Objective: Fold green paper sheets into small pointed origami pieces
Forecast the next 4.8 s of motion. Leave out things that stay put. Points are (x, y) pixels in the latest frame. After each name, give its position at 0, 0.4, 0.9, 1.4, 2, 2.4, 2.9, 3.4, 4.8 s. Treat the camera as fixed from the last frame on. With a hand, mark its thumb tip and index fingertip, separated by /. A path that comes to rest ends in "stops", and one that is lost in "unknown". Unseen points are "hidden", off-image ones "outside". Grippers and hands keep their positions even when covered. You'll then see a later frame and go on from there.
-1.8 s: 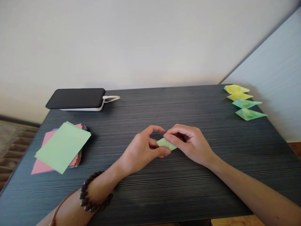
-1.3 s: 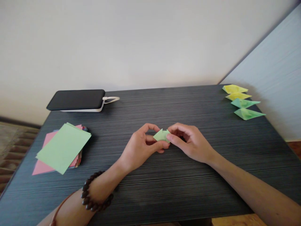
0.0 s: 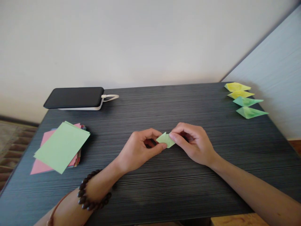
green origami boat: (166, 140) (163, 137) (167, 145) (164, 141) (164, 129) (164, 126) (162, 133) (162, 132) (161, 135)
left hand: (167, 146)/(166, 142) (170, 147)/(167, 149) (166, 139)/(165, 140) (164, 137)/(165, 137) (152, 128)/(154, 126) (151, 127)/(151, 127) (160, 143)/(160, 132) (157, 137)/(159, 132) (155, 139)/(159, 136)
right hand: (171, 136)/(171, 141) (170, 135)/(169, 139) (170, 139)/(170, 142) (170, 140)/(167, 140) (177, 130)/(175, 129) (179, 127)/(177, 127) (175, 132)/(173, 131) (171, 138)/(169, 135) (169, 140)/(166, 140)

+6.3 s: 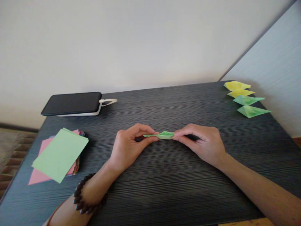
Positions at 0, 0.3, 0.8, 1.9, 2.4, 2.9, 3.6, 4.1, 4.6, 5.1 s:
green origami boat: (164, 135) (163, 139) (164, 140) (164, 141) (164, 143) (166, 142) (166, 143) (164, 145) (166, 144) (168, 140)
left hand: (158, 139)/(154, 134) (160, 142)/(157, 132) (163, 146)/(163, 139) (163, 144)/(155, 154) (164, 150)/(165, 154) (164, 146)/(164, 150) (161, 144)/(171, 152) (165, 149)/(167, 149) (165, 148)/(168, 153) (152, 138)/(155, 135)
right hand: (177, 137)/(175, 138) (174, 138)/(173, 130) (169, 146)/(169, 137) (170, 145)/(166, 136) (168, 148)/(168, 144) (169, 145)/(170, 142) (174, 144)/(170, 140) (168, 153)/(168, 145) (172, 149)/(175, 155) (176, 140)/(179, 145)

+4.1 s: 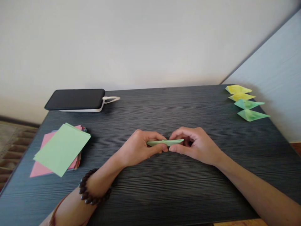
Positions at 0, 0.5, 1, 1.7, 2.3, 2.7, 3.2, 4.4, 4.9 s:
green origami boat: (166, 143) (167, 142) (169, 138) (166, 138) stops
left hand: (166, 147)/(168, 147) (166, 146)/(169, 151) (154, 135)/(156, 133) (164, 144)/(166, 143) (162, 144)/(167, 146) (159, 143)/(168, 147) (157, 140)/(166, 134) (157, 141)/(163, 139) (161, 140)/(163, 140)
right hand: (169, 150)/(169, 143) (174, 147)/(176, 153) (177, 138)/(179, 144) (170, 139)/(171, 140) (171, 140)/(171, 138) (175, 138)/(172, 138) (176, 137)/(172, 133) (172, 142)/(170, 142) (172, 139)/(168, 136)

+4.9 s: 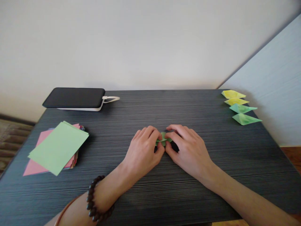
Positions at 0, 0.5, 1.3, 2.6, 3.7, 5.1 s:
green origami boat: (163, 139) (165, 141) (164, 140) (165, 141) (164, 140) (165, 130)
left hand: (158, 142)/(161, 141) (160, 143)/(162, 142) (160, 141)/(161, 140) (160, 141)/(161, 141) (160, 146)/(161, 138) (155, 139)/(153, 122)
right hand: (169, 140)/(166, 138) (171, 142)/(168, 142) (169, 142)/(167, 142) (175, 143)/(175, 143) (171, 142)/(169, 141) (182, 133)/(178, 131)

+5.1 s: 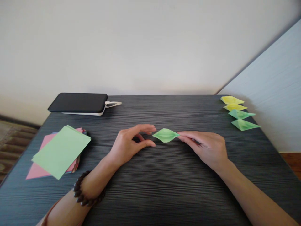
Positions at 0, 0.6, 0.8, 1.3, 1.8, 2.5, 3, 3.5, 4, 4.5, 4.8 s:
green origami boat: (166, 135) (166, 137) (170, 133) (246, 135) (249, 135) (253, 137) stops
green paper sheet: (62, 151) (62, 151) (62, 151) (62, 151) (62, 151) (89, 144) (76, 143) (163, 138) (170, 131) (166, 130) (164, 134)
green paper sheet: hidden hidden hidden hidden hidden (99, 134) (84, 131) (83, 134) stops
left hand: (155, 143)/(154, 127) (156, 140)/(156, 139) (155, 141)/(155, 133) (158, 145)/(161, 143) (139, 145)/(142, 133) (102, 146)/(101, 141) (93, 154)/(95, 153) (163, 120)/(157, 118) (160, 126)/(162, 129) (137, 119)/(138, 117) (149, 130)/(153, 129)
right hand: (182, 138)/(178, 136) (180, 136)/(175, 133) (184, 133)/(181, 130) (275, 141)/(266, 136) (276, 141)/(277, 132) (165, 149)/(164, 137) (165, 143)/(162, 138) (171, 135)/(171, 127) (177, 135)/(176, 134) (174, 132)/(169, 134) (172, 135)/(161, 128)

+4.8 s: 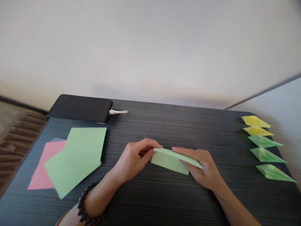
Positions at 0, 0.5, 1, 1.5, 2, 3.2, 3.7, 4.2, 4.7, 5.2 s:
left hand: (156, 150)/(160, 148) (160, 153)/(161, 147) (165, 155)/(162, 149) (164, 151)/(162, 149) stops
right hand: (181, 160)/(170, 152) (183, 162)/(171, 148) (190, 162)/(177, 143) (184, 157)/(179, 150) (181, 158)/(178, 149) stops

